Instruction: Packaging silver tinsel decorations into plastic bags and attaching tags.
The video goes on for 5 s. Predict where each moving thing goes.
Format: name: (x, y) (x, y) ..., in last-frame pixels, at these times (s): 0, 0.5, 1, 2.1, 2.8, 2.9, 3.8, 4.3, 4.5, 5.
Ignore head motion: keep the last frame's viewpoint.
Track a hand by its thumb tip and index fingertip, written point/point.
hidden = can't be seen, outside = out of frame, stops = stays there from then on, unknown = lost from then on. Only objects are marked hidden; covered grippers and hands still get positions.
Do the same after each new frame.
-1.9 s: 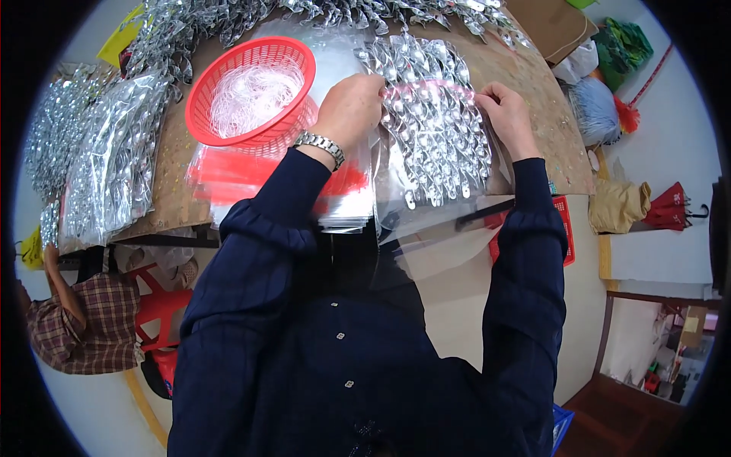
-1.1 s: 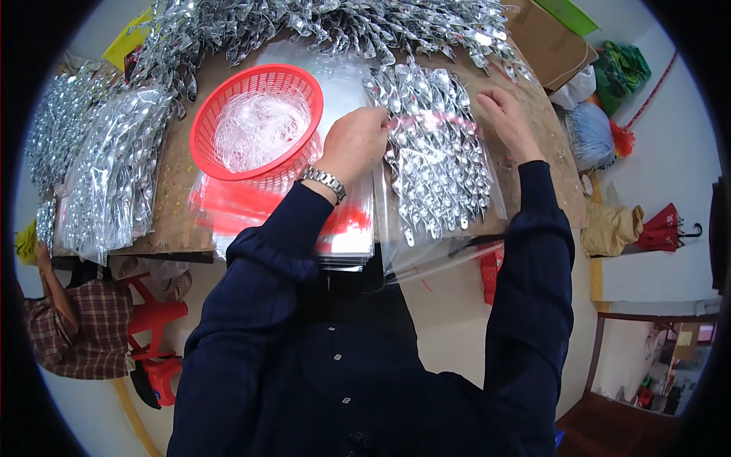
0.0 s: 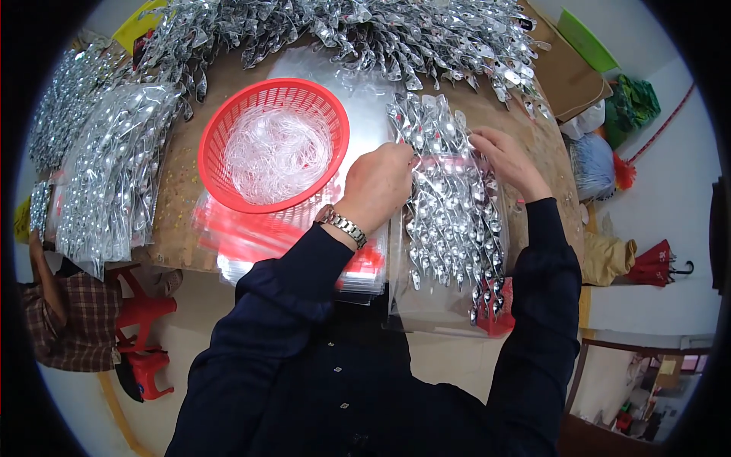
clear plastic bag: (450, 238) (447, 239) (444, 253) (441, 266) (431, 273) stops
bunch of silver spiral decorations: (450, 203) (449, 206) (452, 225) (450, 252) (435, 270) (436, 271) (436, 269) (433, 271) (433, 270) (436, 264)
right hand: (472, 135)/(466, 137) (425, 106)/(425, 104) (418, 109)/(421, 102) (413, 139)/(404, 141) (456, 160)/(442, 160) (484, 146)/(464, 142) (482, 173)/(470, 166) (505, 192)/(497, 188) (499, 190)/(493, 191) (507, 191)/(506, 194)

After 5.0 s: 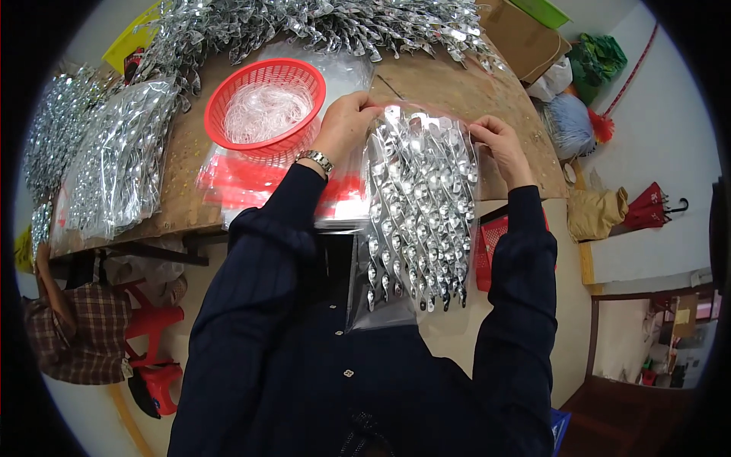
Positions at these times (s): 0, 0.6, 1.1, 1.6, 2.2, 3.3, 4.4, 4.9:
clear plastic bag: (418, 214) (429, 223) (434, 245) (433, 254) (478, 174) (462, 79) (218, 201) (188, 166)
bunch of silver spiral decorations: (421, 208) (426, 223) (424, 250) (421, 257) (467, 184) (453, 89) (216, 210) (186, 183)
round red basket of white strings: (265, 106) (265, 106) (265, 106) (265, 106) (265, 106) (265, 106) hidden (306, 129)
red adhesive backing strip: (423, 110) (454, 171) (464, 211) (463, 198) (595, 54) outside outside outside
left hand: (380, 110)/(376, 113) (380, 164)/(378, 159) (366, 197)/(370, 198) (360, 186)/(357, 181) outside outside unknown
right hand: (471, 128)/(472, 131) (534, 183)/(529, 183) (579, 210)/(572, 207) (587, 191)/(576, 191) (644, 111)/(629, 107) (571, 34)/(559, 29) (395, 64)/(346, 49) (311, 128)/(307, 124)

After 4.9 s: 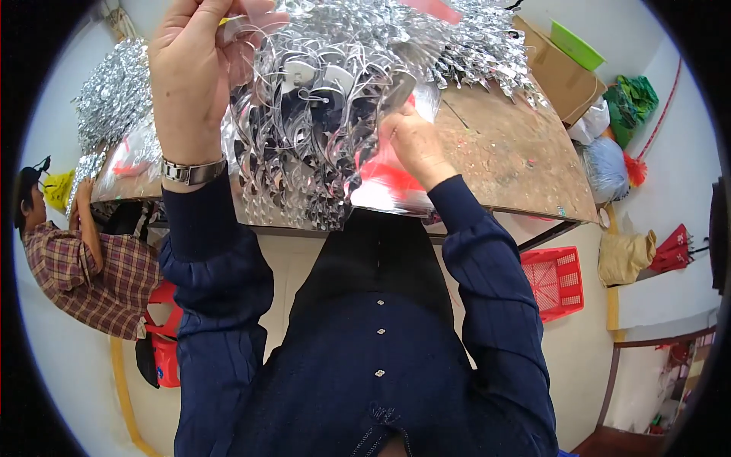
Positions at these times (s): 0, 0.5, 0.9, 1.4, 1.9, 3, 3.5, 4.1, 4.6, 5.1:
clear plastic bag: (320, 114) (299, 100) (329, 87) (342, 74) (355, 27) (360, 139) (360, 139) (363, 135) (360, 136) (353, 137)
bunch of silver spiral decorations: (314, 126) (294, 109) (326, 92) (340, 80) (355, 27) (356, 127) (358, 124) (359, 121) (356, 124) (351, 125)
round red basket of white strings: (383, 131) (465, 119) (487, 131) stops
red adhesive backing strip: (432, 9) hidden hidden hidden hidden (375, 210) (373, 214) (371, 208) (371, 208) (360, 211)
left hand: outside outside outside outside outside (320, 187)/(331, 167) (313, 187)/(332, 157) (330, 187)/(337, 160) (329, 185)/(339, 162) (313, 197)/(312, 170)
right hand: (389, 130)/(387, 126) (484, 150)/(487, 145) (510, 139)/(517, 115) outside outside (419, 179)/(413, 170) (429, 140)/(418, 126) (341, 150)/(338, 121) (359, 143)/(350, 120) (387, 160)/(374, 144)

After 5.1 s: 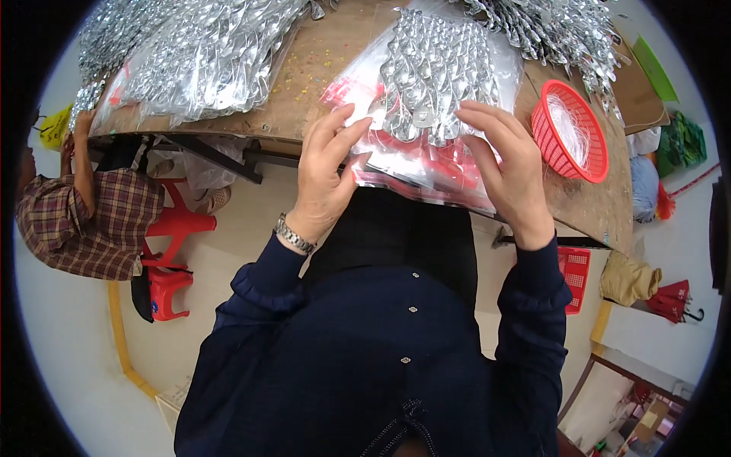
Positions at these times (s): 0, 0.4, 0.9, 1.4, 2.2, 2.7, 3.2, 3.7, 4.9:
clear plastic bag: (436, 94) (437, 101) (432, 99) (431, 103) (430, 104) (431, 104) (432, 109) (438, 109) (445, 103)
red adhesive backing strip: (423, 192) (413, 190) (372, 184) (358, 180) hidden hidden (432, 206) (524, 258) hidden
left hand: (361, 155)/(369, 121) (337, 159)/(343, 140) (343, 160)/(363, 178) (348, 167)/(362, 182) (348, 167)/(363, 187) (359, 158)/(365, 174) (348, 157)/(355, 172) (340, 153)/(347, 169) (344, 146)/(361, 133)
right hand: (474, 138)/(464, 113) (432, 189)/(427, 180) (389, 190)/(387, 183) (371, 184)/(371, 177) (368, 180)/(369, 177) (371, 182)/(371, 179) (454, 241)/(454, 245) (523, 283)/(524, 283) (514, 195)/(516, 178)

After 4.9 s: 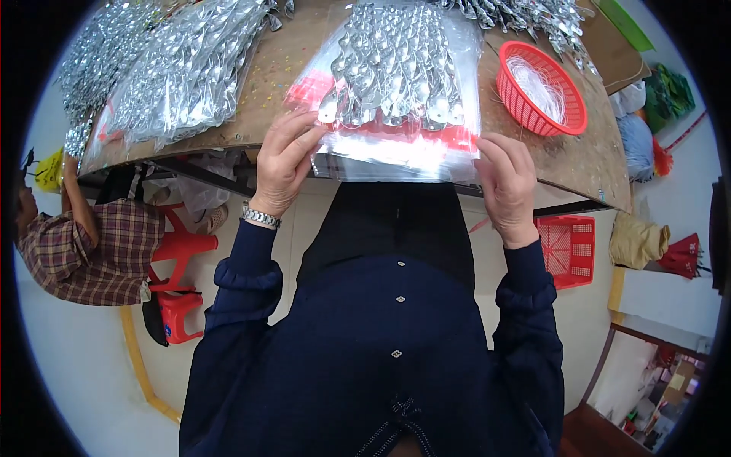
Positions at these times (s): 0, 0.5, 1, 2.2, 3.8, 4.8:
clear plastic bag: (396, 82) (391, 77) (393, 73) (390, 65) (389, 61) (385, 57)
left hand: (311, 143)/(322, 127) (316, 145)/(324, 129) (318, 133)/(320, 128) (327, 118)/(327, 121) (330, 104)/(324, 112) (325, 105)/(315, 107)
right hand: (488, 161)/(484, 142) (471, 144)/(466, 134) (470, 135)/(469, 131) (463, 126)/(466, 130) (458, 105)/(467, 114) (460, 104)/(466, 105)

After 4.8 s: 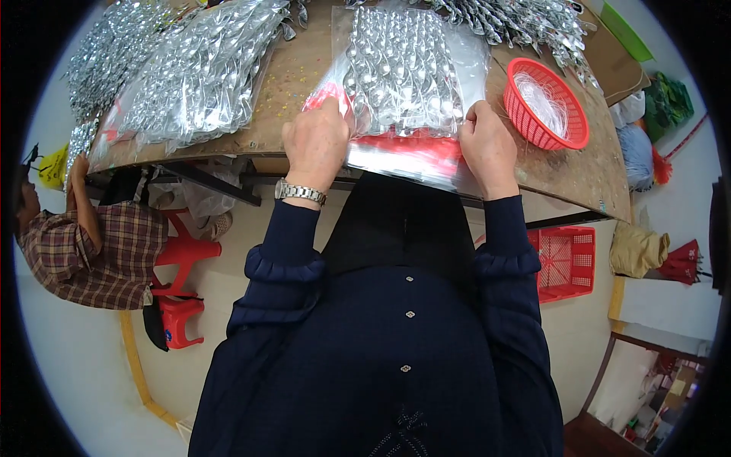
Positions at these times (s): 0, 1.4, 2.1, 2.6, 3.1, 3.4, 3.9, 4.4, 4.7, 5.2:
clear plastic bag: (400, 72) (393, 60) (393, 61) (384, 56) (377, 57) (367, 53) (375, 55) (372, 43) (383, 12) (427, 15)
bunch of silver spiral decorations: (400, 72) (393, 60) (393, 61) (384, 56) (377, 57) (367, 53) (375, 55) (372, 43) (383, 12) (427, 15)
left hand: (340, 116)/(330, 119) (410, 141)/(399, 85) (384, 140)/(344, 79) (318, 104)/(308, 87) (299, 112)/(302, 98) (320, 91)/(332, 82) (335, 84)/(345, 78) (313, 99)/(326, 82) (350, 87)/(361, 62) (321, 119)/(352, 65)
right hand: (470, 120)/(475, 120) (394, 137)/(423, 90) (413, 145)/(441, 100) (410, 129)/(395, 83) (408, 106)/(379, 71) (405, 98)/(381, 65) (386, 124)/(371, 94) (485, 120)/(480, 96) (459, 138)/(421, 103) (485, 119)/(474, 84)

